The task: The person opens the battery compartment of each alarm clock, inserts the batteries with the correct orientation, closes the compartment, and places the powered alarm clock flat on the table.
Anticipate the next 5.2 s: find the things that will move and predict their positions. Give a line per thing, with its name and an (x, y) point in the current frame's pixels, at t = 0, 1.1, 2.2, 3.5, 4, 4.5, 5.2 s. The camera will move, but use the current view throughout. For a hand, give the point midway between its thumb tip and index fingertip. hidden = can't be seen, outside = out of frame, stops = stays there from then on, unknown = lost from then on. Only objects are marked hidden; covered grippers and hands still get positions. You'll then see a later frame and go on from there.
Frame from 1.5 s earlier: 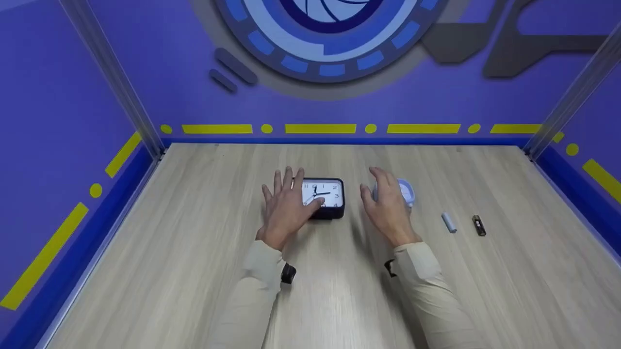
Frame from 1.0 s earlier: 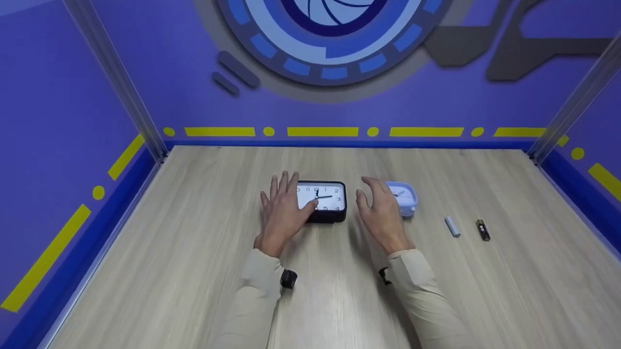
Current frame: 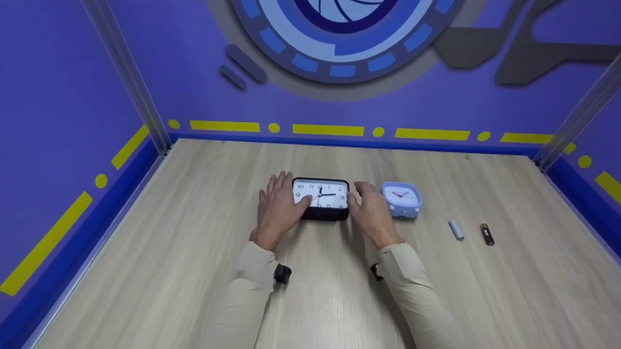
black rectangular alarm clock: (321, 199) (320, 198) (319, 200) (326, 215) (333, 227) (342, 240) (348, 255)
left hand: (304, 188) (298, 197) (294, 205) (297, 221) (303, 233) (311, 244) (313, 256)
right hand: (354, 192) (352, 198) (353, 205) (360, 224) (370, 234) (380, 244) (387, 256)

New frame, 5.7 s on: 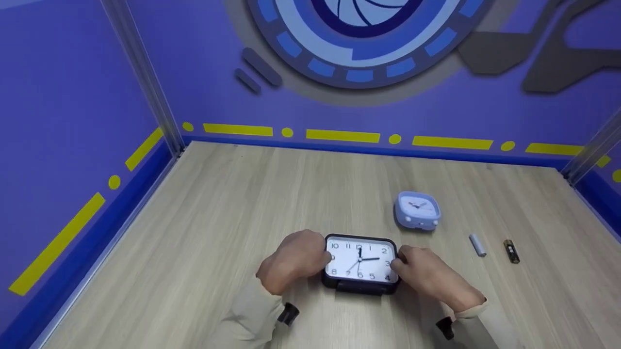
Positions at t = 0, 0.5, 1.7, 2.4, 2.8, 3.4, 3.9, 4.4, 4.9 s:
black rectangular alarm clock: (360, 263) (356, 257) (362, 253) (367, 248) (370, 246) (371, 246) (373, 248) (374, 248) (379, 249)
left hand: (323, 262) (325, 253) (331, 245) (339, 233) (347, 234) (349, 234) (356, 236) (356, 239) (368, 237)
right hand: (400, 267) (394, 263) (396, 263) (396, 254) (394, 254) (392, 252) (390, 251) (389, 251) (397, 249)

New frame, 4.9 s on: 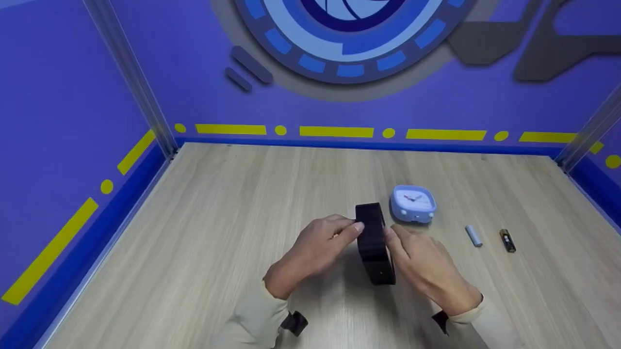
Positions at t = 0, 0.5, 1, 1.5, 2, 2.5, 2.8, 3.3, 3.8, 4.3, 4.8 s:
black rectangular alarm clock: (375, 243) (376, 244) (385, 244) (383, 246) (378, 242) (378, 243) (380, 243) (383, 245) (384, 250) (384, 253) (385, 255)
left hand: (363, 232) (367, 229) (375, 229) (377, 231) (372, 233) (364, 249) (362, 256) (363, 261) (359, 263) (355, 266) (346, 264)
right hand: (393, 243) (391, 240) (402, 239) (395, 235) (393, 227) (397, 225) (405, 220) (406, 225) (417, 235) (420, 237) (423, 243)

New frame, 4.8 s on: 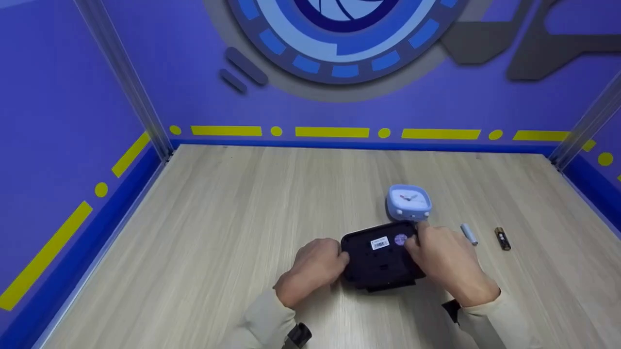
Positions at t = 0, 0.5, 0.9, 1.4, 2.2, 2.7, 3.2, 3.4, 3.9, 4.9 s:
black battery cover: (383, 260) (379, 261) (375, 264) (373, 265) (370, 262) stops
left hand: (343, 265) (341, 264) (338, 262) (337, 258) (334, 247) stops
right hand: (419, 242) (415, 250) (412, 256) (411, 259) (400, 244) (375, 262) stops

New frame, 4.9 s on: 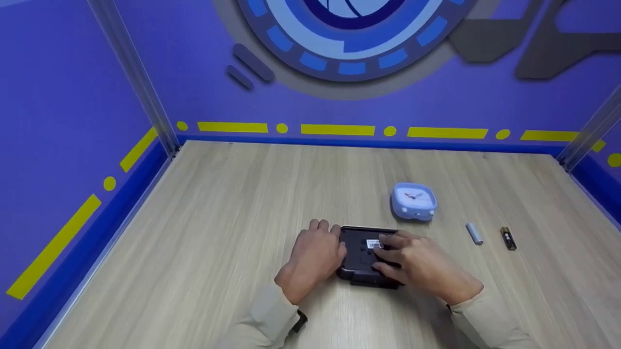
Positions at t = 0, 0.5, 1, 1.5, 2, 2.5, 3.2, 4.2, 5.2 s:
black battery cover: (373, 259) (372, 258) (370, 258) (371, 256) (371, 256) (371, 257) (380, 251) (431, 235) (431, 247)
right hand: (378, 261) (379, 261) (378, 257) (378, 263) (381, 264) (382, 268) (397, 257) (441, 244) (441, 253)

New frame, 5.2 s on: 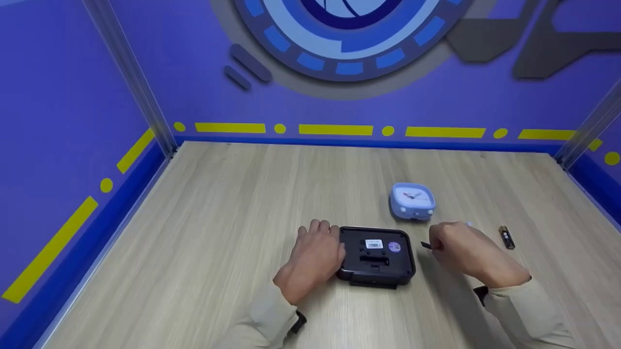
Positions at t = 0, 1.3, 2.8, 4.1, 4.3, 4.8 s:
black battery cover: (430, 246) (425, 257) (430, 259) stops
right hand: (440, 253) (434, 260) (448, 242) (475, 228) (478, 227) (474, 232)

